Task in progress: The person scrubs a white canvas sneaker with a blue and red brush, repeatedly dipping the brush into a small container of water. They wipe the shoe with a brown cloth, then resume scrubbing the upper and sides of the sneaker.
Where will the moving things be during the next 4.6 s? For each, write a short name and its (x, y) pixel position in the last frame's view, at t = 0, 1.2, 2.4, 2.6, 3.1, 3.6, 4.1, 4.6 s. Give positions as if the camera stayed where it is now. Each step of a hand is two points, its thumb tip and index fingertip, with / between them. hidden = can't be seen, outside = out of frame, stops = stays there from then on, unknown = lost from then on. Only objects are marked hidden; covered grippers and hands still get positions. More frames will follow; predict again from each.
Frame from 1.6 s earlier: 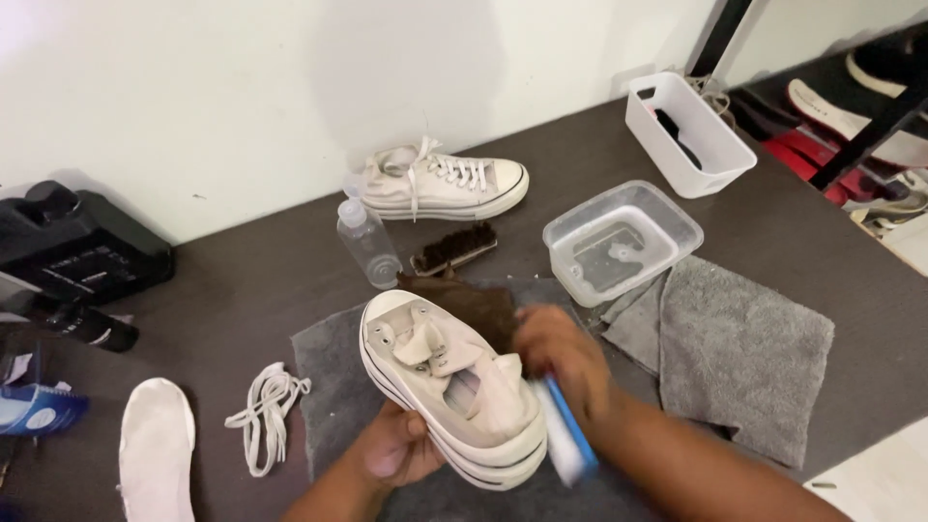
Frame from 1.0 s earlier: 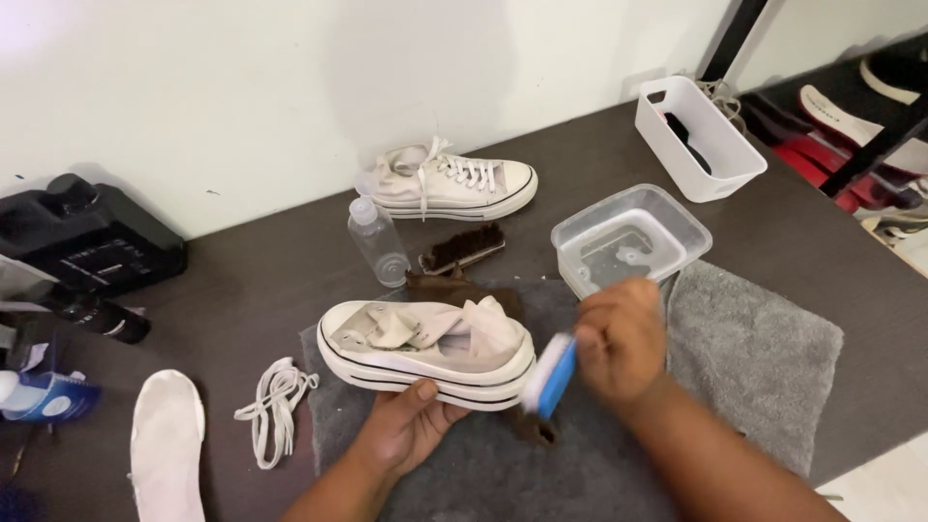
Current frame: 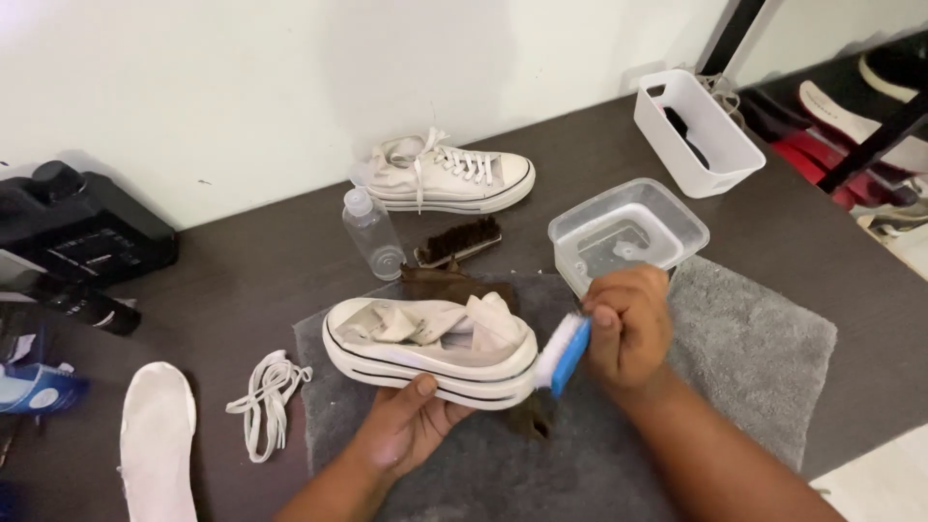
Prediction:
blue and red scrub brush: (574, 344) (564, 356) (549, 398) (546, 402) (546, 388) (520, 432) (560, 380) (520, 430)
left hand: (430, 378)/(454, 341) (426, 382)/(456, 348) (434, 377)/(456, 348) (430, 371)/(461, 347) (427, 360)/(467, 347) (424, 359)/(470, 351) (428, 361)/(471, 352) (416, 359)/(464, 347)
right hand: (606, 309)/(591, 313) (595, 318)/(574, 328) (560, 394)/(558, 369) (557, 398)/(557, 374) (551, 393)/(564, 368) (517, 447)/(526, 420) (572, 378)/(579, 356) (521, 455)/(533, 420)

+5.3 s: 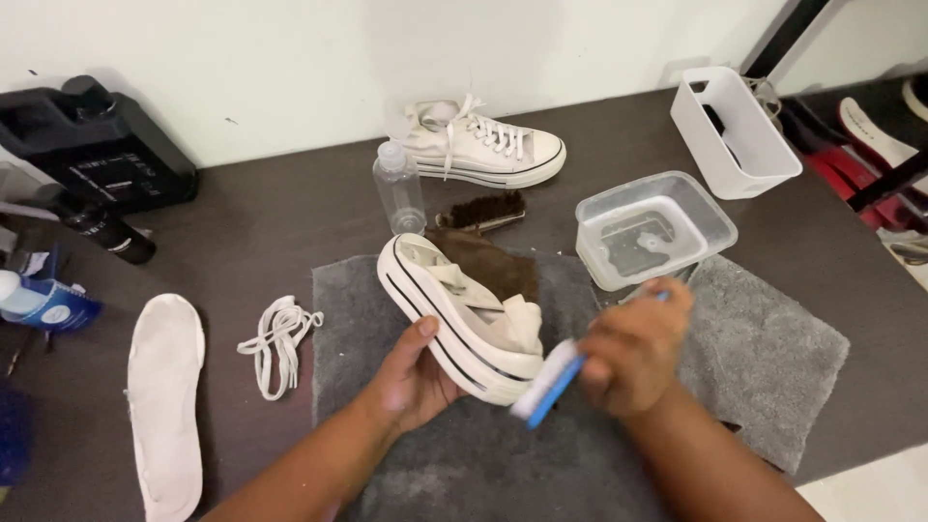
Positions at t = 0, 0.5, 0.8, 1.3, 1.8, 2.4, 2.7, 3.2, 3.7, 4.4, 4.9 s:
white canvas sneaker without laces: (460, 319) (463, 320) (459, 316) (450, 308) (443, 306) (433, 298) (434, 300) (434, 298) (433, 305) (436, 301) (447, 314)
blue and red scrub brush: (570, 365) (532, 416) (534, 409) (562, 373) (549, 381) (530, 388) (531, 391) (536, 380) (560, 345) (538, 375) (576, 351)
left hand: (433, 321)/(486, 317) (435, 326)/(481, 313) (439, 327)/(479, 312) (447, 331)/(477, 311) (450, 330)/(469, 311) (460, 330)/(453, 303) (467, 335)/(451, 307) (478, 344)/(452, 311) (482, 343)/(453, 310) (459, 328)/(458, 308) (449, 333)/(472, 314)
right hand: (595, 370)/(586, 348) (539, 443)/(540, 402) (540, 430)/(544, 395) (579, 381)/(584, 360) (555, 391)/(562, 367) (523, 397)/(539, 380) (521, 395)/(536, 387) (521, 371)/(546, 361) (556, 317)/(577, 324) (540, 368)/(554, 366) (603, 343)/(601, 339)

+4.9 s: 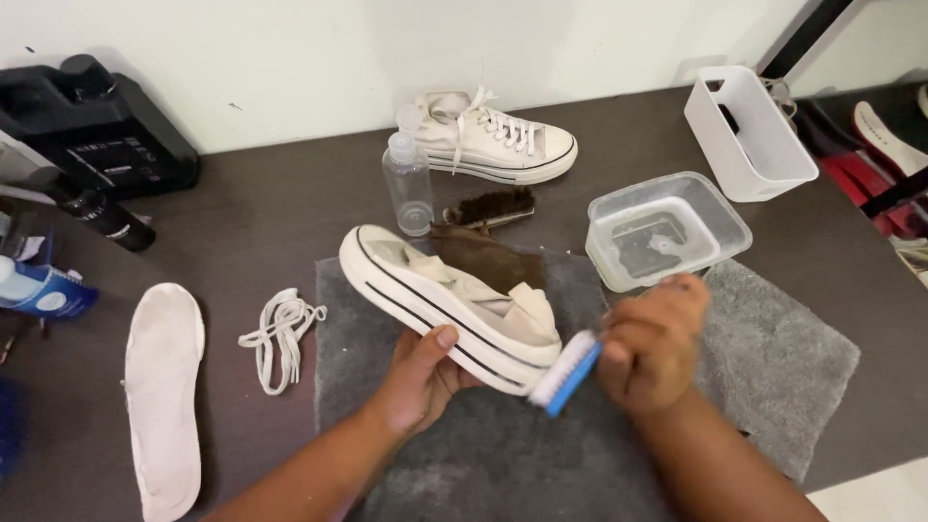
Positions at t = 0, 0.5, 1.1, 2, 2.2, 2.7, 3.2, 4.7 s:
white canvas sneaker without laces: (451, 310) (471, 320) (482, 351) (483, 355) (485, 359) (471, 343) (427, 299) (398, 289)
blue and red scrub brush: (587, 354) (554, 422) (613, 421) (623, 376) (656, 398) (683, 396) (606, 278) (590, 273)
left hand: (453, 330)/(475, 310) (438, 331)/(490, 313) (443, 384)/(494, 351) (442, 392)/(492, 369) (443, 397)/(491, 370) (437, 381)/(469, 363) (412, 325)/(459, 315) (433, 313)/(445, 309)
right hand: (617, 347)/(613, 342) (581, 440)/(573, 412) (631, 387)/(585, 390) (577, 328)/(554, 339) (635, 352)/(577, 365) (657, 354)/(596, 361) (623, 281)/(616, 308) (585, 304)/(597, 305)

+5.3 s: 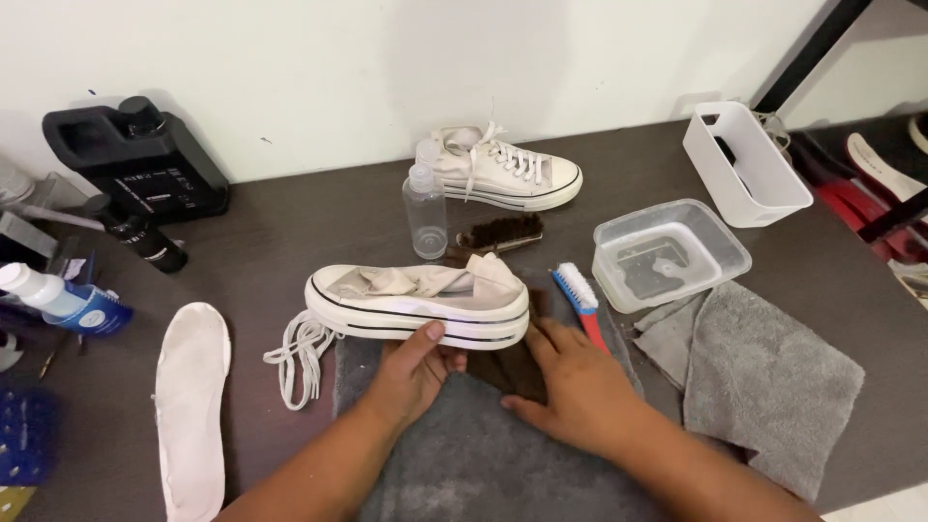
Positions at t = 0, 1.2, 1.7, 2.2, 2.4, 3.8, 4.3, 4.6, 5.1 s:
white canvas sneaker without laces: (418, 303) hidden hidden (462, 390) (481, 363) (492, 377) (426, 385) (421, 391) (412, 402)
brown cloth: (510, 362) (678, 327) (665, 326) (647, 316) (701, 326) (732, 326) (586, 303) (579, 325) (583, 332)
right hand: (507, 406)/(522, 325) (649, 414)/(615, 336) (655, 378)/(619, 295) (649, 336)/(613, 303) (740, 339)/(611, 286) (706, 396)/(617, 299) (587, 333)/(539, 350) (567, 354)/(557, 363) (557, 364)/(558, 374)

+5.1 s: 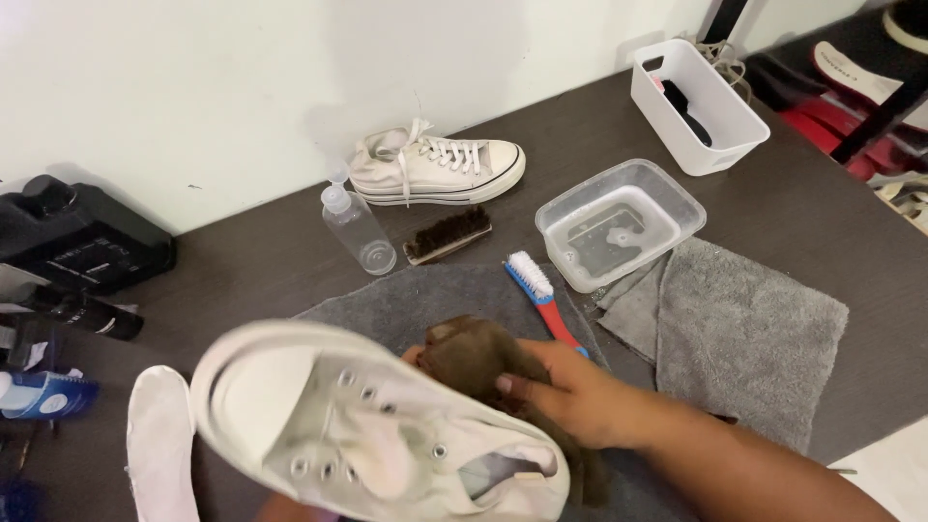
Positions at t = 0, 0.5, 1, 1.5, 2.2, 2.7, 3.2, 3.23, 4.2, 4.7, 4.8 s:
white canvas sneaker without laces: (384, 432) (350, 366) (312, 376) (331, 363) (317, 349) (286, 351) (288, 344) (288, 343) (279, 345) (273, 344) (266, 346)
brown cloth: (486, 365) (479, 439) (449, 440) (446, 439) (433, 440) (431, 439) (426, 453) (425, 455) (422, 450) stops
left hand: (351, 501)/(378, 451) (312, 404)/(345, 348) (247, 406)/(325, 348) (278, 388)/(327, 321) (276, 371)/(316, 310) (235, 378)/(320, 326) (231, 370)/(355, 309) (231, 370)/(355, 308) (226, 373)/(344, 312) (225, 373)/(334, 310) (217, 378)/(320, 308)
right hand: (497, 383)/(504, 392) (474, 439)/(476, 415) (471, 450)/(461, 400) (474, 450)/(462, 382) (475, 452)/(463, 359) (478, 456)/(462, 365) (479, 459)/(457, 376) (479, 459)/(457, 377) (478, 452)/(457, 370) stops

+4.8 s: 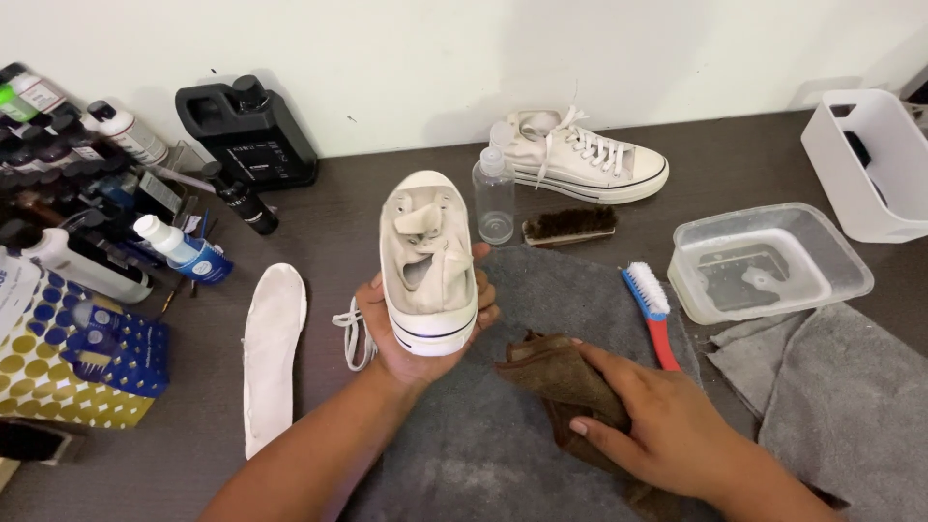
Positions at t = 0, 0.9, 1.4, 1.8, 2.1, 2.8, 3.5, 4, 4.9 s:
white canvas sneaker without laces: (428, 264) (396, 252) (439, 278) (460, 289) (467, 296) (502, 310) (508, 326) (514, 328) (533, 346)
blue and red scrub brush: (657, 320) (657, 320) (657, 320) (657, 319) (658, 318) (659, 316) (647, 322) (656, 401) (637, 435)
brown cloth: (567, 394) (563, 392) (600, 371) (636, 350) (663, 336) (587, 433) stops
left hand: (382, 278)/(480, 246) (418, 285)/(491, 243) (357, 299)/(521, 263) (405, 315)/(474, 266) (422, 336)/(481, 280) (466, 338)/(520, 294) (513, 370)/(554, 331) (529, 358)/(553, 325) (551, 377)/(575, 344)
right hand: (578, 426)/(577, 344) (579, 424)/(578, 344) (619, 388)/(624, 329) (669, 373)/(685, 308) (694, 362)/(712, 299) (647, 347)/(677, 335) (647, 353)/(645, 330) (685, 400)/(665, 373) (670, 399)/(687, 407)

